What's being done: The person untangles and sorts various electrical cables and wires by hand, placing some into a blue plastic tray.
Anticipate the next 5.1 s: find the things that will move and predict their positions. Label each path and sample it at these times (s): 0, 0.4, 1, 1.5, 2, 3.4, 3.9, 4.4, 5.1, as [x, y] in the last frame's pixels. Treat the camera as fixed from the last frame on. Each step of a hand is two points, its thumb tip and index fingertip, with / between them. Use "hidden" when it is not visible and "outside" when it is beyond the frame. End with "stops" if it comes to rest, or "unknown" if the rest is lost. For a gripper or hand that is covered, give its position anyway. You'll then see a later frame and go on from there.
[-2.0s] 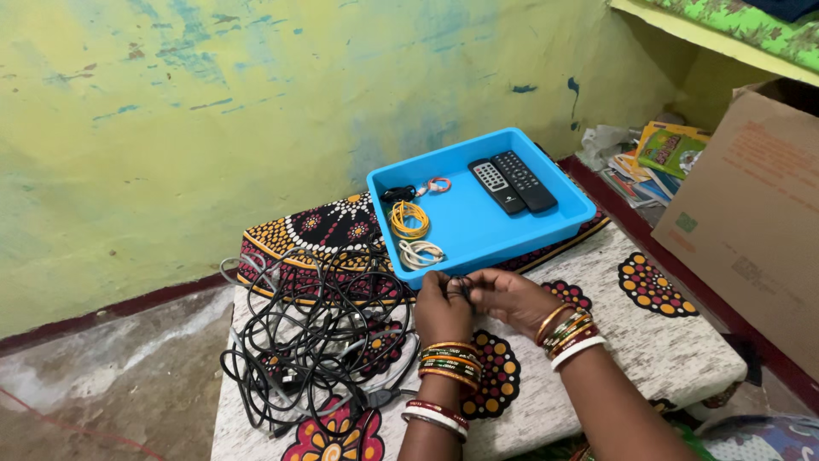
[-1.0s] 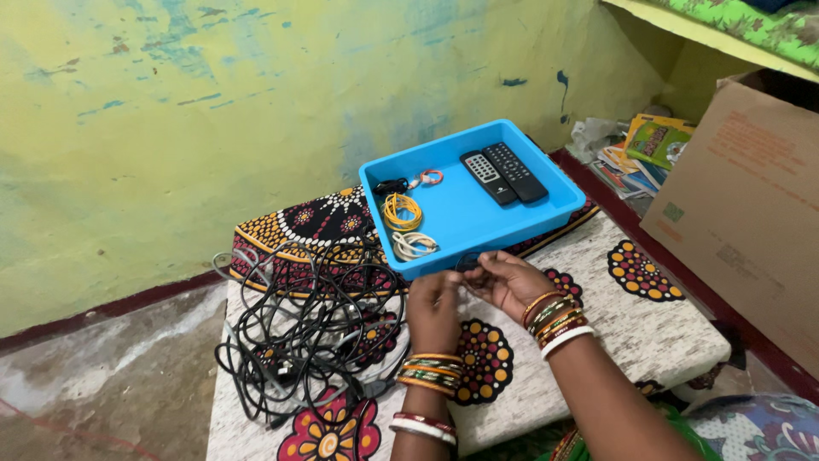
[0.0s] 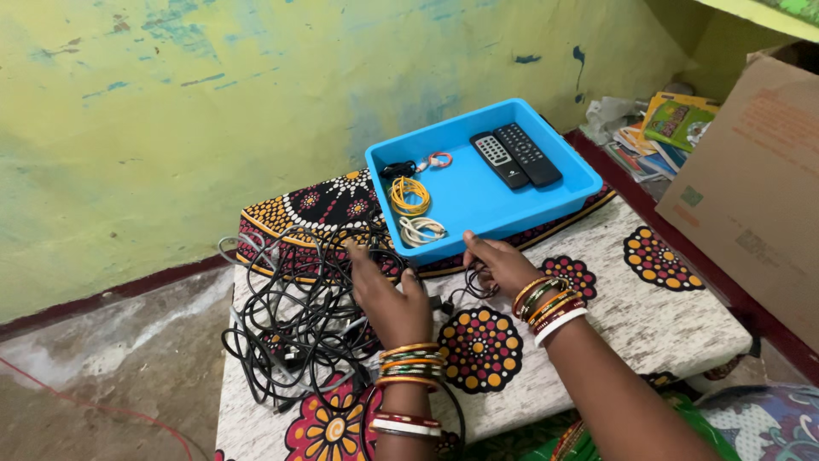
thin black USB cable: [473, 283] [472, 281] [466, 272] [449, 270] [449, 268] [454, 277] [458, 275] [457, 266] [450, 271]
left hand: [403, 277]/[353, 254] [481, 294]/[468, 283] [455, 277]/[453, 275] [415, 263]/[410, 263] [418, 252]/[423, 258] [432, 279]/[428, 282] [424, 268]/[429, 276] [416, 257]/[422, 265] [417, 260]/[425, 265]
right hand: [466, 231]/[472, 266] [475, 236]/[470, 262] [485, 244]/[479, 253] [473, 256]/[471, 261] [470, 267]/[463, 264] [489, 234]/[488, 251] [482, 241]/[482, 250] [492, 235]/[494, 243] [460, 265]/[452, 269]

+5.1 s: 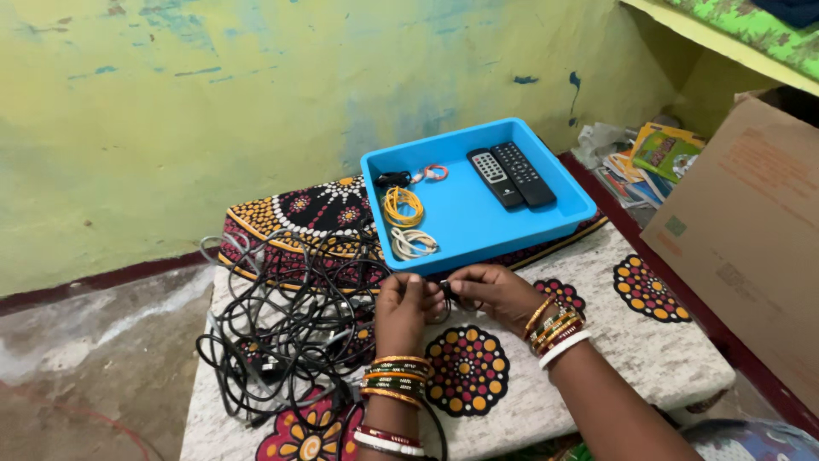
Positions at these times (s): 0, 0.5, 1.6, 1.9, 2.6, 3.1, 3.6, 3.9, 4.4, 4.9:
thin black USB cable: [445, 289] [439, 281] [451, 285] [426, 291] [437, 281] [443, 278] [447, 267] [449, 251] [448, 238] [431, 236]
left hand: [412, 276]/[419, 282] [397, 265]/[401, 270] [402, 255]/[409, 262] [291, 264]/[297, 266] [382, 256]/[386, 256] [398, 254]/[393, 273] [393, 275]/[385, 261] [408, 279]/[402, 276] [403, 244]/[396, 248] [419, 220]/[410, 224]
right hand: [457, 285]/[448, 288] [465, 278]/[456, 278] [474, 270]/[468, 275] [486, 262]/[482, 274] [451, 288]/[444, 268] [462, 256]/[468, 253] [478, 239]/[489, 238] [475, 232]/[486, 229] [474, 212]/[486, 208] [437, 233]/[435, 222]

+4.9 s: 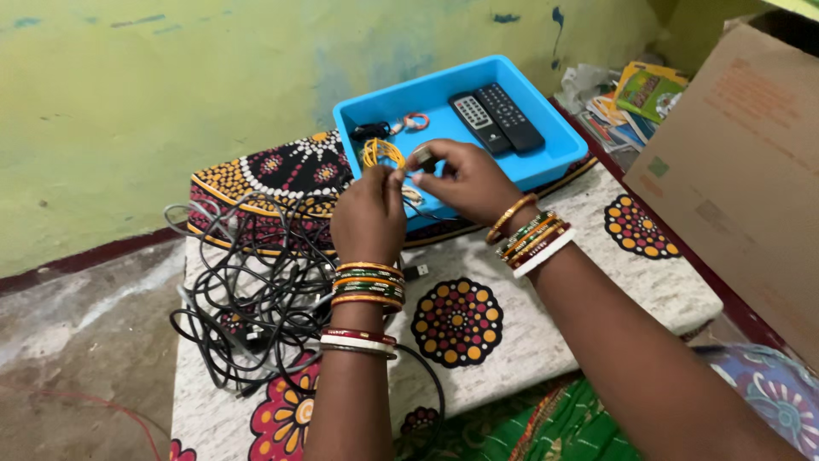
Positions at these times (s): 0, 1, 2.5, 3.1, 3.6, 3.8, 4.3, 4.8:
thin black USB cable: [412, 186] [460, 171] [466, 199] [430, 192] [437, 202] [471, 200] [476, 231] [442, 236]
left hand: [398, 169]/[388, 174] [357, 215]/[350, 216] [273, 226]/[279, 232] [361, 203]/[350, 214] [307, 209]/[310, 212] [314, 221]/[317, 218] [330, 217]/[341, 210] [428, 218]/[412, 200]
right hand: [419, 183]/[416, 171] [491, 121]/[492, 124] [560, 124]/[564, 127] [459, 158]/[455, 153] [454, 195]/[451, 202] [493, 168]/[487, 180] [527, 169]/[534, 176] [445, 199]/[440, 216]

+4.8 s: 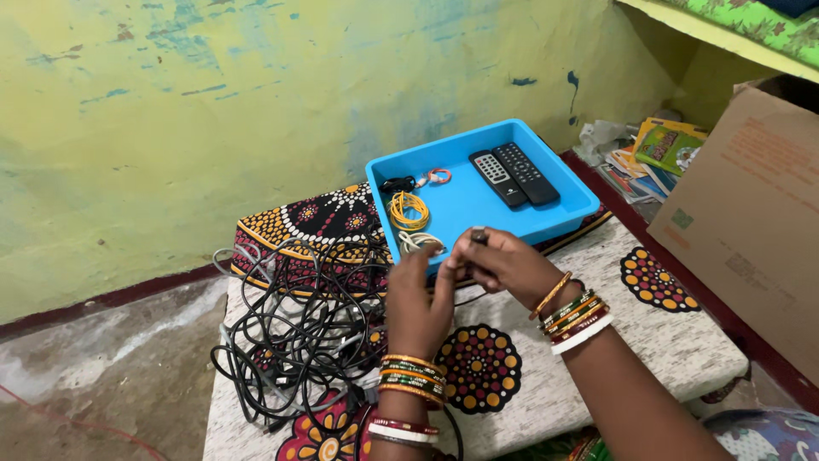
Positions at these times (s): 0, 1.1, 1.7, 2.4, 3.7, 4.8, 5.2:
thin black USB cable: [461, 279] [484, 250] [466, 220] [468, 256] [466, 274] [476, 242] [472, 239]
left hand: [448, 262]/[434, 246] [364, 263]/[376, 287] [364, 275]/[350, 263] [444, 243]/[450, 239] [457, 255]/[455, 258] [464, 257]/[469, 249] [444, 255]/[449, 253]
right hand: [464, 246]/[459, 261] [566, 183]/[548, 207] [549, 197]/[536, 200] [481, 268]/[467, 278] [476, 257]/[466, 273] [500, 226]/[488, 240] [500, 220]/[480, 226]

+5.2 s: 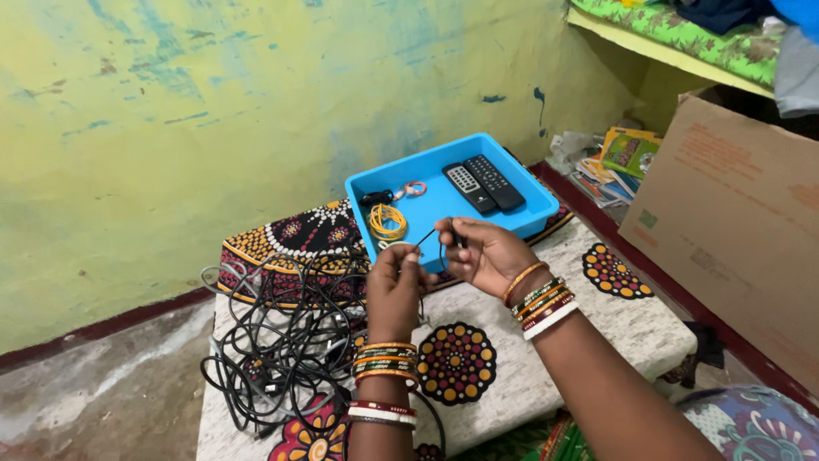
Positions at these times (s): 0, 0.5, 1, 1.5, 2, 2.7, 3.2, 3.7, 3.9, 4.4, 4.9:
thin black USB cable: [438, 238] [435, 240] [453, 242] [442, 265] [444, 265] [455, 246] [452, 259] [421, 220] [414, 222] [401, 203] [417, 197]
left hand: [414, 254]/[419, 253] [423, 265]/[434, 261] [444, 285]/[450, 287] [402, 281]/[408, 290] [312, 262]/[310, 263] [443, 256]/[438, 271] [434, 262]/[423, 237] [407, 226]/[411, 232] [396, 227]/[400, 229] [399, 229]/[405, 241] [403, 233]/[409, 241]
right hand: [461, 219]/[444, 225] [456, 217]/[436, 215] [464, 207]/[454, 193] [445, 239]/[438, 225] [470, 250]/[464, 249] [474, 216]/[460, 227] [473, 218]/[462, 228] [427, 203]/[423, 218] [419, 201]/[408, 210] [409, 183]/[392, 179] [415, 171]/[408, 158]

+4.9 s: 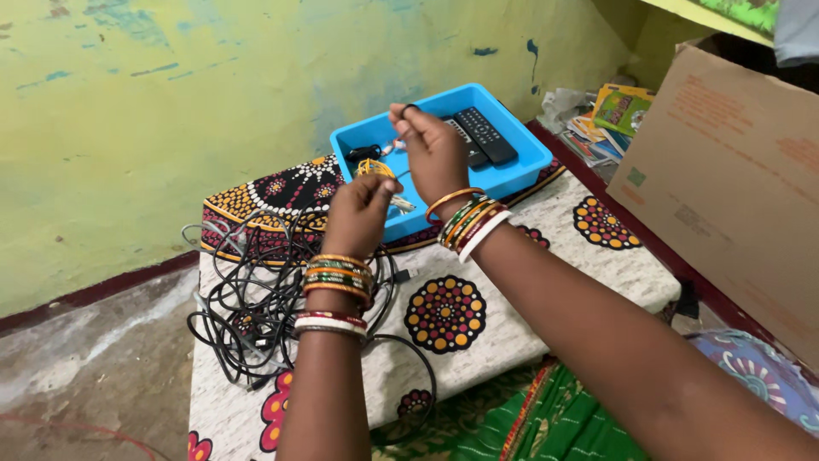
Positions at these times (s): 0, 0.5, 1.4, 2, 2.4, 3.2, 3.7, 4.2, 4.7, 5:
thin black USB cable: [407, 147] [386, 172] [410, 197] [432, 182] [437, 181] [419, 227] [425, 195] [440, 164] [399, 227] [422, 225]
left hand: [392, 185]/[399, 194] [380, 178]/[376, 179] [397, 196]/[406, 196] [422, 223]/[423, 218] [418, 232]/[424, 230] [403, 217]/[404, 219] [417, 227]/[428, 227] [426, 224]/[426, 225] [397, 222]/[387, 213] [412, 219]/[422, 214]
right hand: [404, 118]/[397, 105] [392, 174]/[387, 166] [418, 186]/[421, 208] [442, 162]/[424, 153] [433, 174]/[427, 144] [419, 214]/[423, 242] [441, 174]/[419, 177] [435, 165]/[429, 152] [408, 219]/[416, 241] [422, 210]/[428, 232]

